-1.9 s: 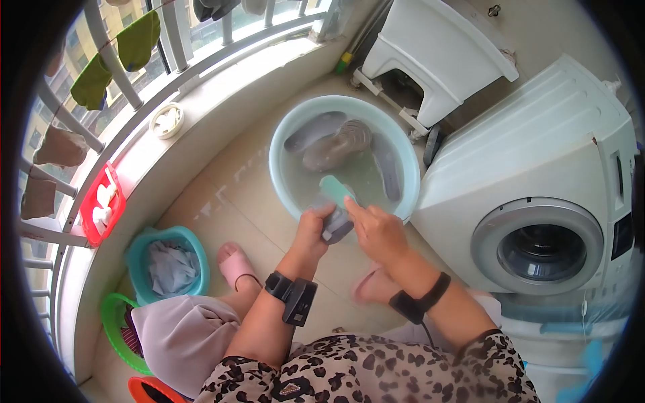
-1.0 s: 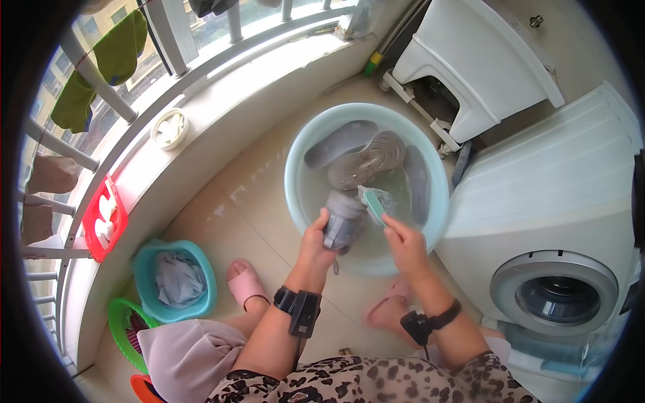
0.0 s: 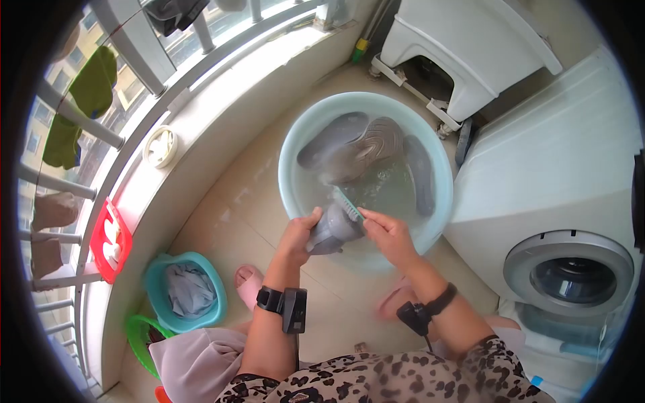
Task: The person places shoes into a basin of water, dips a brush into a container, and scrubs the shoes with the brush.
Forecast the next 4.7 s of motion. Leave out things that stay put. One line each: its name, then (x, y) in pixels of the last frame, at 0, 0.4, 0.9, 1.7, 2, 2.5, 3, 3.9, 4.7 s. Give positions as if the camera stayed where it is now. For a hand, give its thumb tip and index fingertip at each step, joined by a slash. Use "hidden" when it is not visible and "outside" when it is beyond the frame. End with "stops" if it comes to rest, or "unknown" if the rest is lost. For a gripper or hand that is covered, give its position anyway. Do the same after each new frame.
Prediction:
grey lace-up sneaker: (334, 228) (322, 221) (318, 216) (348, 225) (360, 213) (360, 209) (349, 208) (411, 207) (340, 218)
mint green scrub brush: (348, 205) (342, 210) (339, 200) (369, 197) (355, 206) (364, 205) (382, 190) (390, 183) (400, 197)
left hand: (317, 205)/(330, 216) (297, 203)/(305, 212) (290, 205)/(287, 211) (338, 210)/(316, 210) (340, 208)/(322, 210) (340, 204)/(331, 208) (319, 200)/(307, 205) (390, 220)/(393, 218) (329, 232)/(339, 229)
right hand: (368, 226)/(361, 217) (357, 227)/(350, 218) (353, 225)/(349, 220) (367, 222)/(368, 204) (362, 232)/(359, 214) (369, 229)/(366, 212) (372, 208)/(388, 194) (401, 227)/(391, 195) (400, 209)/(402, 201)

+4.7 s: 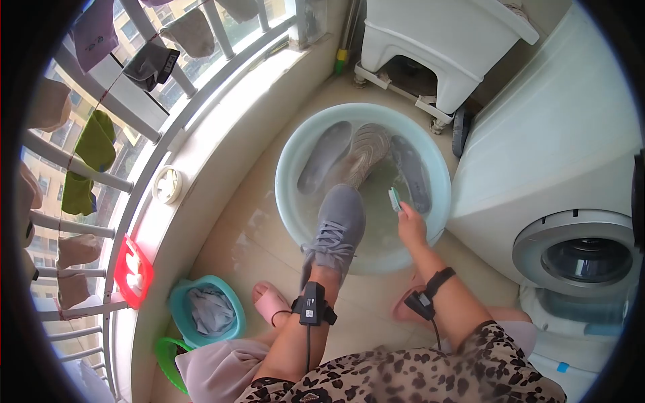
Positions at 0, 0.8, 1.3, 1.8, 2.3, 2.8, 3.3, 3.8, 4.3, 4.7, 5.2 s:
mint green scrub brush: (396, 200) (343, 205) (340, 188) (343, 237) (352, 194) (383, 186) (461, 240) (482, 291) (472, 269) (467, 247) (473, 278)
white plastic jar: (455, 301) (455, 301) (455, 301) (455, 301) (455, 301) (455, 301) (455, 301) (455, 301) (458, 291) (456, 271) (456, 274)
left hand: (328, 244)/(339, 240) (333, 231)/(343, 227) (336, 225)/(346, 222) (325, 239)/(335, 235) (326, 241)/(335, 237) (322, 247)/(330, 243) (321, 250)/(330, 247) (321, 251)/(329, 247) (316, 252)/(323, 248) stops
right hand: (397, 213)/(399, 204) (355, 229)/(349, 213) (352, 211)/(344, 191) (356, 257)/(352, 239) (358, 217)/(360, 200) (393, 205)/(393, 197) (473, 262)/(481, 253) (484, 309)/(487, 302) (476, 284)/(480, 282) (472, 261)/(477, 259) (483, 284)/(481, 281)

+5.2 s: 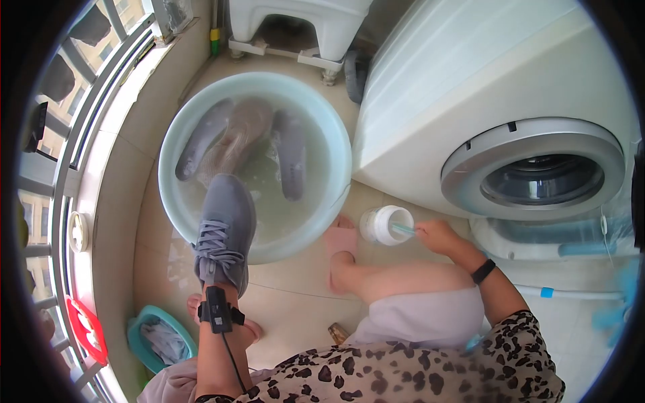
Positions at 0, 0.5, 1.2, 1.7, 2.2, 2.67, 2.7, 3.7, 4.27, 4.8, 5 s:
grey lace-up sneaker: (225, 230) (226, 230) (228, 228) (229, 229) (215, 231) (220, 232) (219, 231) (244, 239) (248, 246) (256, 249) (253, 245)
mint green scrub brush: (404, 230) (409, 226) (419, 219) (233, 233) (210, 226) (216, 192) (217, 200) (245, 172) (235, 215) (237, 252) (234, 255)
left hand: (216, 252)/(222, 246) (219, 248)/(225, 242) (220, 248)/(226, 240) (224, 232)/(231, 224) (216, 232)/(225, 222) (216, 225)/(224, 214) (215, 227)/(223, 216) (253, 224)/(259, 216) (263, 226)/(269, 218) (267, 243)/(273, 236) (264, 252)/(269, 246)
right hand: (418, 233)/(415, 231) (374, 235)/(373, 231) (443, 221)/(431, 223) (266, 251)/(248, 234) (236, 243)/(219, 228) (241, 226)/(223, 205) (240, 230)/(221, 209) (260, 191)/(251, 180) (264, 223)/(251, 210) (269, 262)/(246, 248) (266, 265)/(245, 254)

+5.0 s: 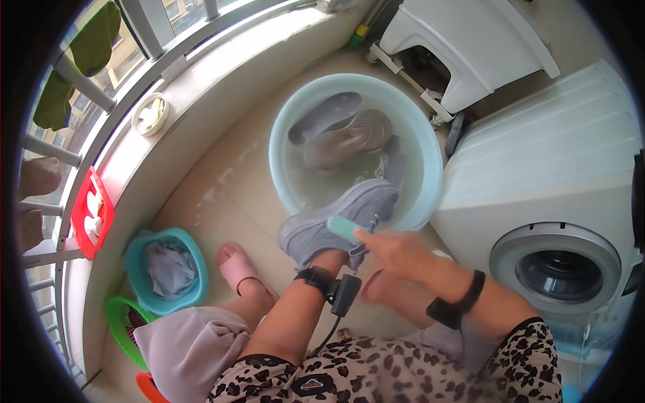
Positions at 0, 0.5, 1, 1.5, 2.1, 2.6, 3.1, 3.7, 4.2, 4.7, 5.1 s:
grey lace-up sneaker: (333, 228) (332, 232) (333, 235) (334, 220) (327, 221) (329, 207) hidden hidden (337, 206) (323, 223) (331, 225)
mint green scrub brush: (347, 229) (348, 208) (338, 218) (318, 239) (377, 186) (371, 185) (358, 182) (373, 170) (366, 236) (344, 200) (350, 203)
left hand: (342, 238)/(345, 236) (339, 236)/(343, 233) (342, 227)/(345, 224) (340, 231)/(343, 228) (351, 202)/(355, 199) (350, 193)/(357, 192) unknown
right hand: (373, 249)/(360, 232) (364, 226)/(352, 206) (358, 236)/(349, 219) (344, 263)/(331, 240) (394, 213)/(386, 194) (384, 209)/(380, 193) (369, 207)/(365, 183) (382, 180)/(373, 186) (376, 193)/(347, 209) (362, 222)/(354, 208) (362, 229)/(358, 211)

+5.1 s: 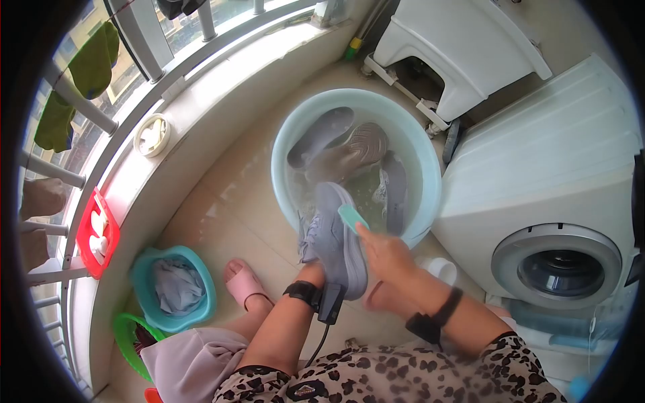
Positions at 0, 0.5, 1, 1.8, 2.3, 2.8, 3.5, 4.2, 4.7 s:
grey lace-up sneaker: (335, 240) (340, 248) (339, 247) (339, 231) (343, 229) hidden hidden hidden (345, 225)
mint green scrub brush: (353, 219) (346, 190) (360, 201) (351, 242) (327, 249) (353, 262) (364, 263) (356, 201) (400, 225)
left hand: (344, 230)/(345, 222) (350, 240)/(346, 223) (354, 237)/(352, 224) (357, 229)/(356, 222) (346, 256)/(348, 254) unknown
right hand: (366, 242)/(361, 226) (359, 201)/(353, 189) (372, 224)/(366, 206) (366, 268)/(359, 247) (354, 276)/(339, 252) (371, 288)/(359, 264) (383, 280)/(374, 262) (372, 221)/(369, 204) (403, 249)/(396, 238)

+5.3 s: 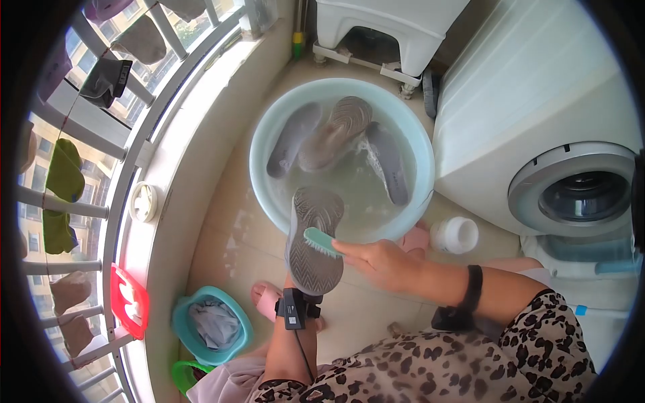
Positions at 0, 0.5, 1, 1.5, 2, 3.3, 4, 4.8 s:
grey lace-up sneaker: (314, 240) (318, 230) (338, 201) (334, 198) (338, 188) (350, 181) (350, 184) (361, 183)
mint green scrub brush: (322, 242) (366, 185) (377, 194) (372, 219) (396, 207) (338, 193) (351, 205) (351, 204)
left hand: (304, 237)/(316, 224) (329, 231)/(321, 211) (330, 206)/(339, 198) (348, 201)/(361, 205) (313, 185)/(331, 175) (330, 196)/(334, 181) (311, 197)/(338, 188) (336, 198)/(345, 185)
right hand: (348, 252)/(336, 241) (371, 192)/(371, 198) (371, 210)/(368, 214) (397, 245)/(391, 229) (420, 238)/(411, 214) (359, 218)/(348, 199) (373, 228)/(362, 208) (375, 227)/(360, 209)

